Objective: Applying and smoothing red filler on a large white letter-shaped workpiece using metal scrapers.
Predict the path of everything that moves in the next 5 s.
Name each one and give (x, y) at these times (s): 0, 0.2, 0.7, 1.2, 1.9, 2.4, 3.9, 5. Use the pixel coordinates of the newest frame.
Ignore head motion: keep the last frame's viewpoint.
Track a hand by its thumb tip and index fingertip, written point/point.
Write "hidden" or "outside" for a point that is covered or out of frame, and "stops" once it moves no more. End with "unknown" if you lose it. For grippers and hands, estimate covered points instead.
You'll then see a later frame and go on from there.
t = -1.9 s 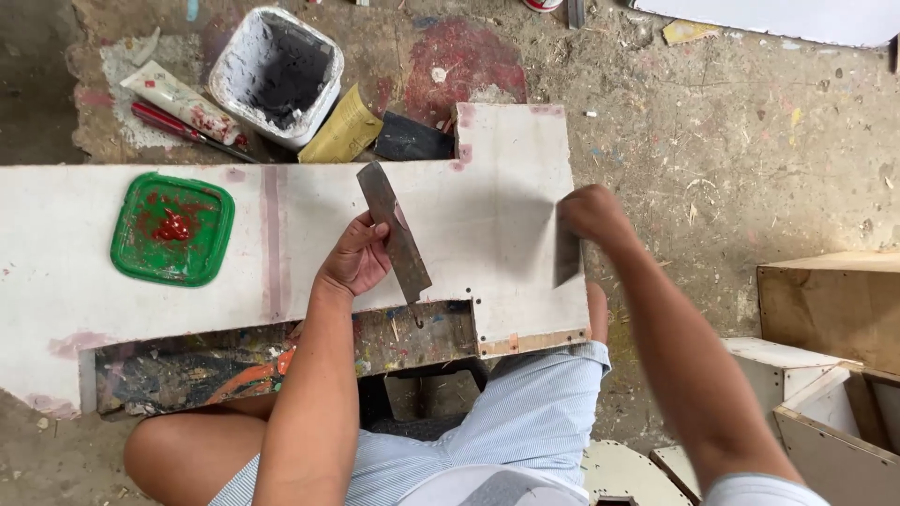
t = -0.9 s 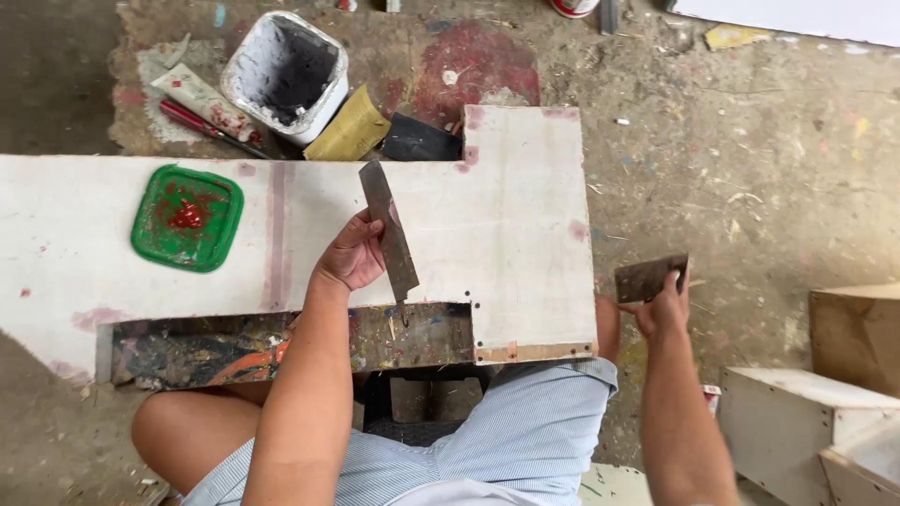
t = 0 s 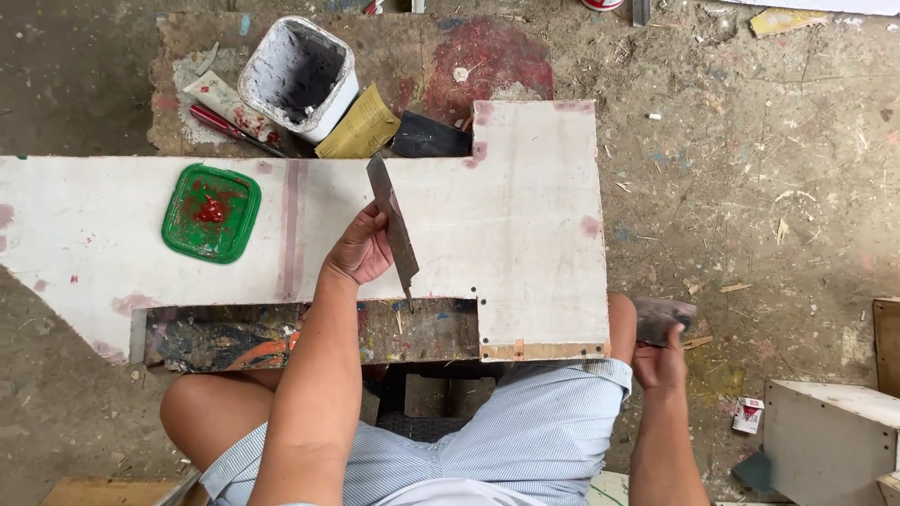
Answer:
long narrow metal scraper: (394, 225) (398, 221) (421, 315) (377, 316) (373, 310) (410, 311) (348, 230) (346, 232)
wide dark rectangular metal scraper: (662, 320) (733, 329) (513, 277) (472, 420) (469, 388) (470, 360) (545, 284) (524, 288)
left hand: (386, 218)/(392, 200) (391, 219)/(396, 204) (422, 320)/(415, 319) (372, 320)/(365, 322) (382, 327)/(388, 323) (407, 359)/(426, 364) (338, 216)/(344, 218) (337, 216)/(340, 225)
right hand: (684, 320)/(659, 311) (772, 340)/(750, 314) (570, 288)/(574, 253) (465, 370)/(440, 372) (476, 366)/(471, 338) (482, 340)/(482, 312) (501, 308)/(474, 300) (499, 316)/(470, 310)

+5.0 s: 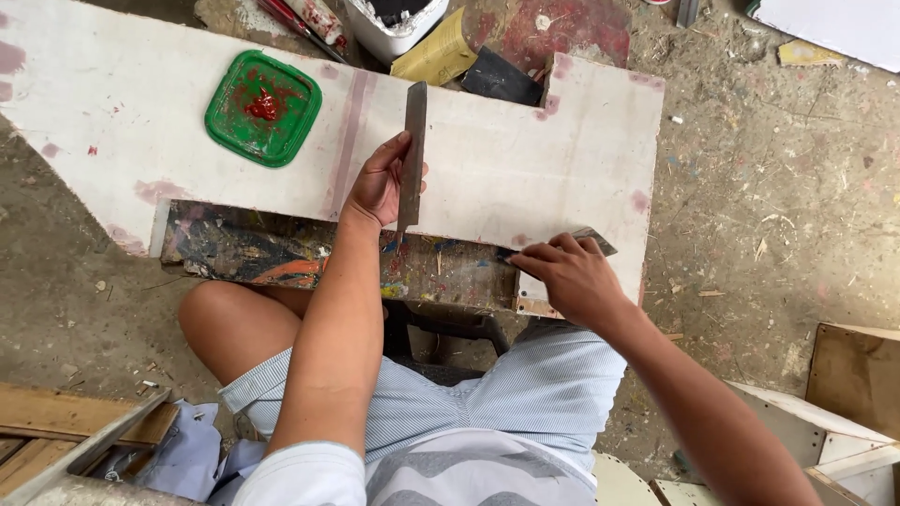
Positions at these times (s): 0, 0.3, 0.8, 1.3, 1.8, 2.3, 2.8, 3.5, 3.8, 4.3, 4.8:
wide dark rectangular metal scraper: (579, 245) (583, 226) (563, 215) (560, 215) (584, 225) (589, 249) (588, 209) (553, 201) (553, 205) (578, 206) (579, 262)
right hand: (550, 268)/(518, 259) (576, 260)/(540, 255) (569, 253)/(531, 253) (563, 252)/(527, 253) (578, 262)/(548, 258) (551, 270)/(533, 261) (587, 242)/(546, 239) (563, 237)/(526, 244) (563, 241)/(525, 246) (571, 237)/(541, 236) (549, 289)/(531, 275)

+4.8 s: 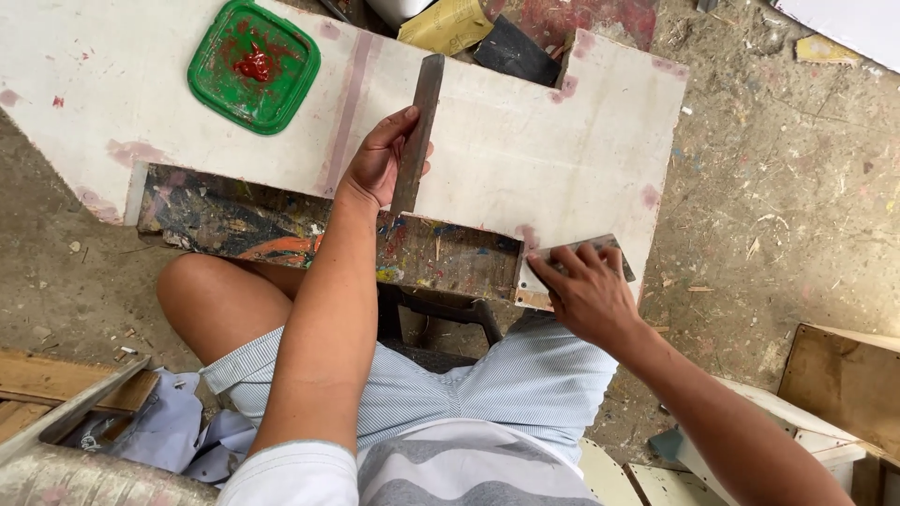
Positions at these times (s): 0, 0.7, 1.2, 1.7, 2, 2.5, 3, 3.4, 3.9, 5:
long narrow metal scraper: (418, 135) (418, 134) (416, 135) (418, 135) (418, 134) (418, 135) (419, 133) (418, 134) (421, 135) (520, 265)
wide dark rectangular metal scraper: (585, 257) (570, 207) (578, 210) (593, 223) (586, 243) (585, 298) (543, 296) (535, 289) (526, 335) (595, 352)
left hand: (417, 110)/(416, 123) (417, 111)/(417, 122) (416, 110)/(415, 123) (416, 110)/(417, 125) (418, 109)/(415, 125) (417, 110)/(414, 127) (418, 110)/(417, 127) (418, 110)/(419, 123) (418, 111)/(422, 121) (508, 248)/(503, 264)
right hand: (552, 283)/(534, 267) (576, 245)/(535, 247) (580, 250)/(543, 249) (587, 245)/(555, 231) (556, 256)/(537, 241) (571, 274)/(558, 270) (539, 265)/(537, 276) (533, 259)/(530, 270) (517, 298)/(516, 313) (602, 303)/(567, 324)

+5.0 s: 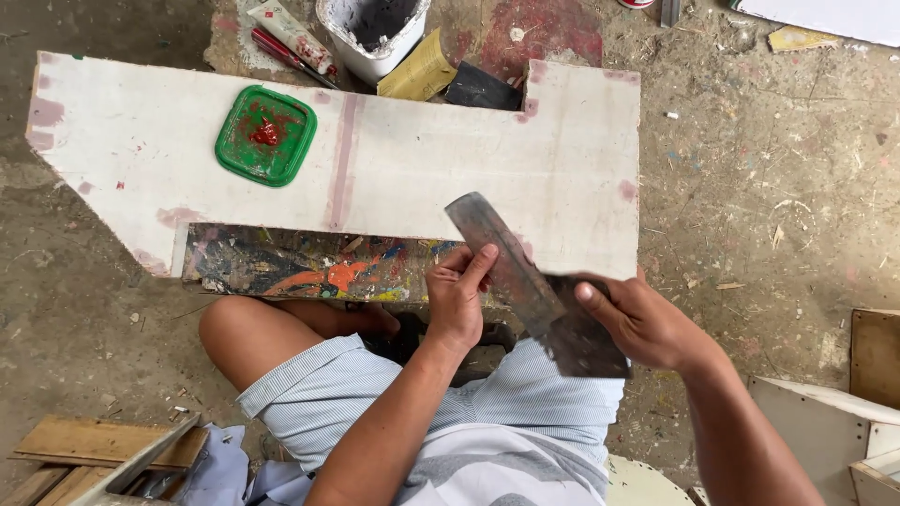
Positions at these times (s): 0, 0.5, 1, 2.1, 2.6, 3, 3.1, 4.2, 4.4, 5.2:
long narrow metal scraper: (506, 264) (563, 312) (467, 233) (434, 178) stops
wide dark rectangular metal scraper: (584, 332) (575, 314) (567, 296) (563, 295) (579, 293) (591, 291) (593, 290) (548, 262) (547, 261) (545, 250)
left hand: (493, 250)/(491, 265) (545, 283)/(539, 302) (452, 237)/(451, 235) (424, 165)/(423, 168) (416, 165)/(417, 162) stops
right hand: (579, 283)/(557, 312) (579, 253)/(558, 271) (581, 275)/(585, 265) (564, 310)/(546, 287) (548, 305)/(525, 282) (554, 315)/(527, 292) (558, 300)/(528, 280) (551, 297)/(520, 298) (557, 291)/(519, 296) (561, 282)/(519, 280)

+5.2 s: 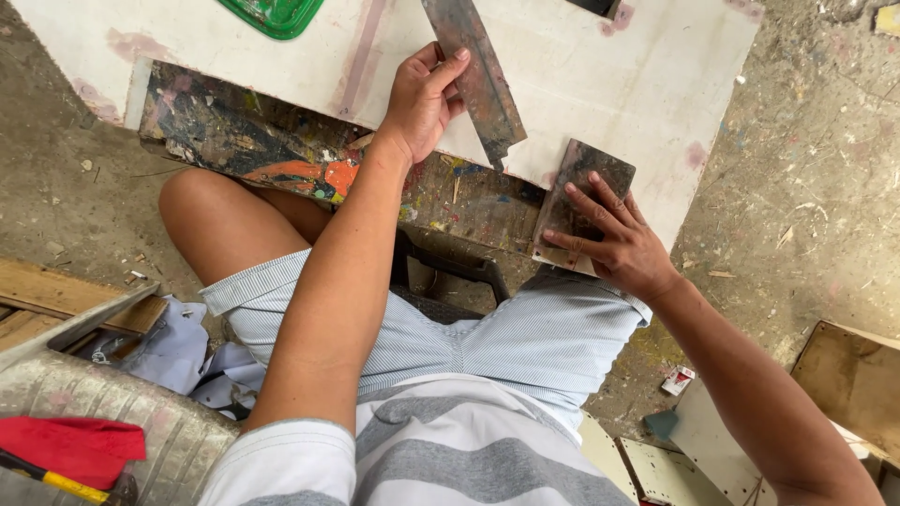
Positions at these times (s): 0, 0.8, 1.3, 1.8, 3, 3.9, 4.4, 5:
long narrow metal scraper: (475, 77) (475, 77) (475, 79) (475, 82) (481, 111) (463, 236) (459, 233) (493, 237)
wide dark rectangular metal scraper: (584, 201) (603, 238) (601, 254) (590, 237) (655, 246) (551, 301) (579, 249) (591, 239)
left hand: (469, 54)/(462, 56) (470, 59)/(468, 59) (470, 62)/(467, 61) (469, 61)/(466, 61) (482, 100)/(481, 120) (461, 226)/(450, 243) (458, 226)/(447, 241) (491, 212)/(486, 226)
right hand: (588, 240)/(547, 229) (573, 258)/(553, 226) (586, 292)/(551, 263) (583, 278)/(540, 257) (662, 268)/(650, 224) (541, 271)/(545, 238) (564, 222)/(581, 182) (606, 249)/(585, 230)

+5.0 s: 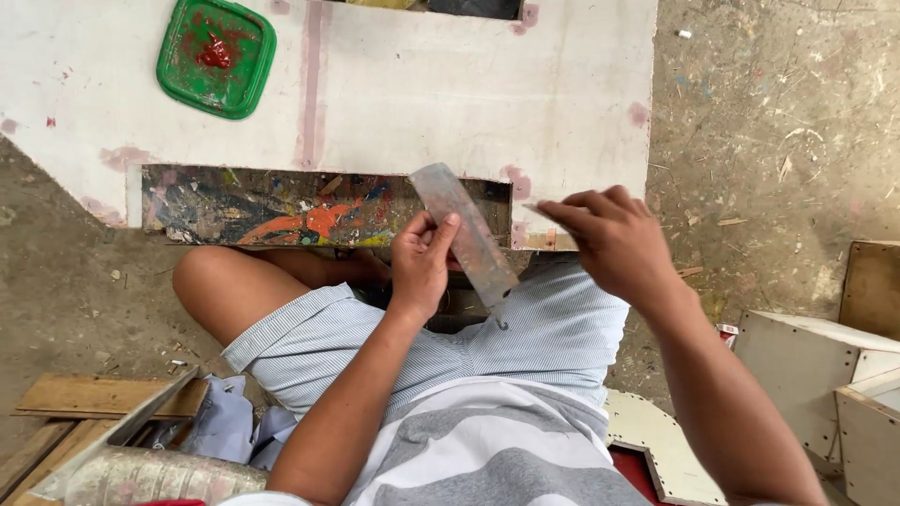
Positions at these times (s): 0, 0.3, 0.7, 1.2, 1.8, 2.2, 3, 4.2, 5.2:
long narrow metal scraper: (464, 236) (358, 247) (179, 369) (155, 328) (121, 269) (92, 220) (259, 250) (419, 252) (417, 185)
wide dark rectangular metal scraper: (551, 214) (588, 215) (551, 237) (602, 234) (660, 231) (612, 233) (573, 249) (607, 245) (583, 236)
left hand: (455, 214)/(456, 229) (341, 231)/(342, 233) (133, 357)/(126, 343) (196, 342)/(195, 344) (56, 328)/(58, 330) (58, 211)/(71, 200) (237, 224)/(251, 219) (400, 241)/(401, 246) (398, 177)/(407, 205)
right hand: (566, 219)/(543, 208) (541, 231)/(526, 223) (571, 237)/(551, 230) (557, 210)/(540, 204) (697, 204)/(665, 192) (642, 203)/(630, 197) (584, 250)/(607, 234) (619, 238)/(641, 233) (577, 217)/(563, 231)

